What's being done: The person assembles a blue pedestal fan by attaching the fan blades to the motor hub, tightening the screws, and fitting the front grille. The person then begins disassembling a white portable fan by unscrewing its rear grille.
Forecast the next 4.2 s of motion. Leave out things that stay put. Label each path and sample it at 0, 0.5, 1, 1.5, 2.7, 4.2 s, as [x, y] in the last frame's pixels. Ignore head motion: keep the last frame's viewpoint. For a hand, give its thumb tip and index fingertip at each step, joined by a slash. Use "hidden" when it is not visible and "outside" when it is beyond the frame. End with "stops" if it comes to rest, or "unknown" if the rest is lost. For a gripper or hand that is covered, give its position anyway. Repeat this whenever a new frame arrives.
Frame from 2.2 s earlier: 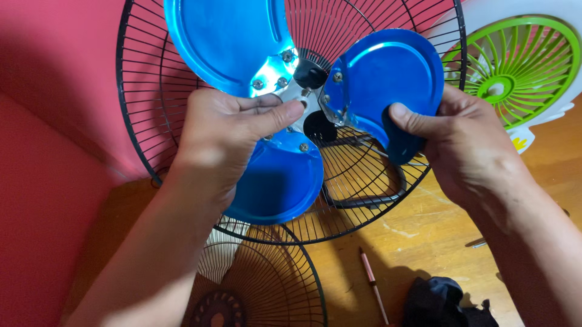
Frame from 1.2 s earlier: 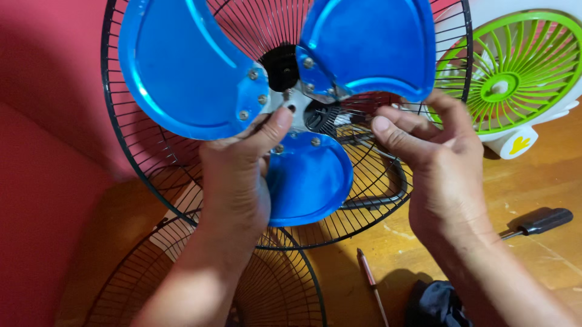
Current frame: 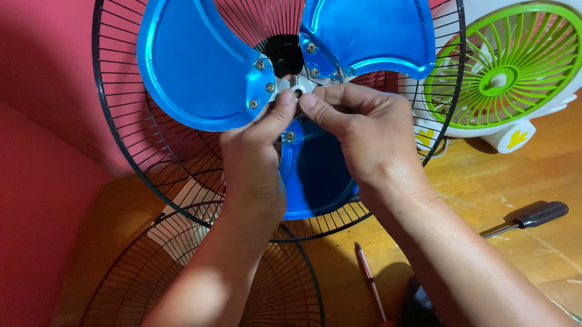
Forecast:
blue three-blade fan propeller: [297, 91] [298, 95] [302, 104] [300, 102] [308, 99] [290, 112]
black-handled screwdriver: [520, 222] [520, 222] [520, 222] [520, 222] [520, 222] [532, 245]
left hand: [288, 94]/[291, 79] [290, 102]/[294, 92] [292, 108]/[295, 95] [289, 108]/[293, 96] [292, 97]/[292, 92] [296, 113]/[296, 106]
right hand: [306, 98]/[304, 98] [308, 107]/[302, 104] [311, 114]/[307, 111] [303, 109]/[300, 109] [443, 96]/[435, 95] [520, 220]/[553, 230]

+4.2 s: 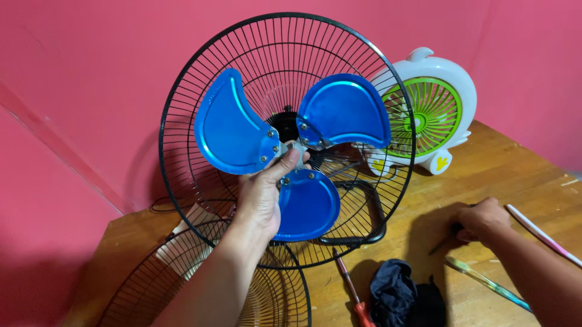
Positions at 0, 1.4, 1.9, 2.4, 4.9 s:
black-handled screwdriver: [457, 231] [297, 88] [306, 82] [301, 84] hidden
left hand: [297, 152]/[295, 147] [291, 147]/[290, 140] [293, 145]/[292, 138] [293, 146]/[292, 138] [301, 151]/[301, 135]
right hand: [449, 216]/[472, 221] [321, 58]/[322, 61] [330, 57]/[325, 56] [324, 60]/[319, 59] unknown

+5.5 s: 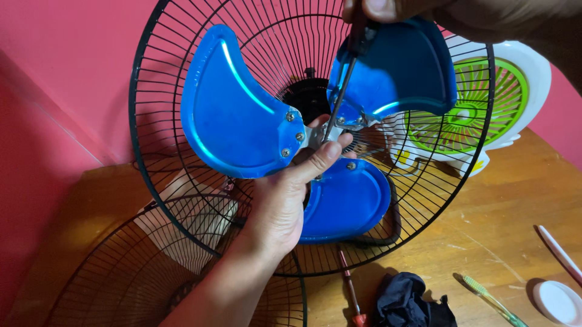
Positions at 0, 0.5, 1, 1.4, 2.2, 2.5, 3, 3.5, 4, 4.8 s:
black-handled screwdriver: [353, 56] [384, 57] [442, 65] [433, 62] outside [367, 11] [357, 35] [355, 43] [351, 39] [351, 41]
left hand: [334, 144]/[326, 123] [327, 148]/[316, 127] [334, 153]/[329, 135] [335, 157]/[325, 139] [331, 152]/[325, 131] [333, 151]/[329, 133] [328, 149]/[324, 136] [331, 153]/[322, 140] [330, 152]/[326, 141] [326, 150]/[316, 136]
right hand: [375, 5]/[374, 14] [425, 3]/[403, 14] [426, 10]/[431, 0] [398, 56]/outside outside outside outside outside outside outside

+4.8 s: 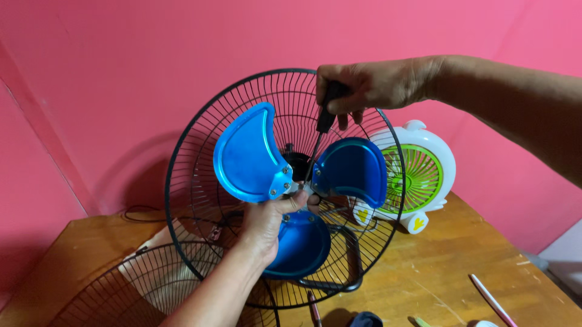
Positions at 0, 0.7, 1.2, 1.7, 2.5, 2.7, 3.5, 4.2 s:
right hand: [330, 111]/[325, 105] [316, 116]/[309, 106] [306, 108]/[326, 105] [333, 122]/[326, 118] [341, 134]/[332, 116] [337, 134]/[342, 125] [326, 125]/[313, 116] [336, 138]/[345, 119]

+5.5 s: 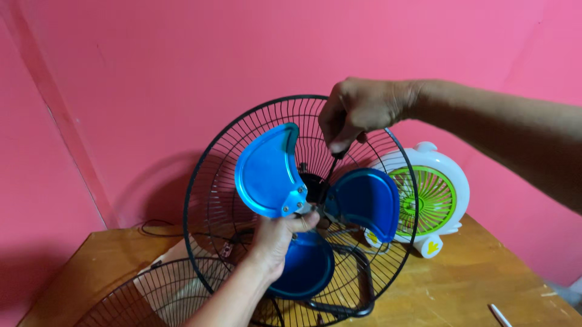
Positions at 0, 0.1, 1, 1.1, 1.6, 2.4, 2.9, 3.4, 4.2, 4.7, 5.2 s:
black-handled screwdriver: [336, 157] [336, 155] [347, 162] [346, 159] [335, 152] [338, 154] [380, 112] [396, 194] [317, 201] [374, 176] [364, 179]
left hand: [317, 216]/[308, 200] [318, 215]/[307, 200] [315, 210]/[312, 203] [314, 209]/[311, 202] [318, 214]/[308, 200] [314, 211]/[305, 197] [308, 212]/[309, 206] [303, 203]/[315, 200] [302, 211]/[303, 203] [314, 213]/[309, 199] [315, 212]/[309, 201]
right hand: [333, 152]/[333, 149] [321, 146]/[336, 145] [346, 145]/[366, 142] [350, 147]/[363, 140] [338, 136]/[333, 130] [340, 136]/[344, 132] [398, 101]/[408, 119] [400, 209]/[385, 207] [317, 223]/[319, 204] [387, 188]/[379, 167] [378, 188]/[367, 171]

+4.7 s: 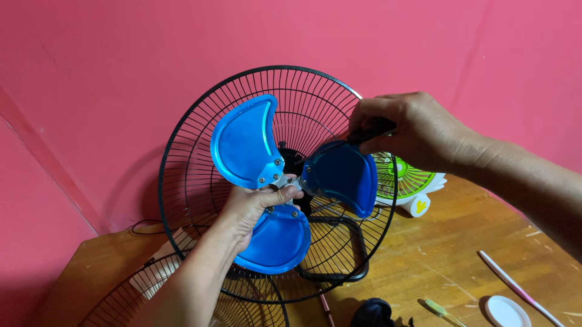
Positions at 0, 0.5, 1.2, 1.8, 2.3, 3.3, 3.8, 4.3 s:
black-handled screwdriver: [349, 142] [340, 146] [321, 132] [323, 133] stops
right hand: [363, 152]/[354, 131] [355, 154]/[342, 137] [334, 132]/[320, 123] [333, 139]/[336, 128] [327, 133]/[331, 129] [330, 133]/[341, 133] [336, 140]/[324, 130] [343, 134]/[330, 123]

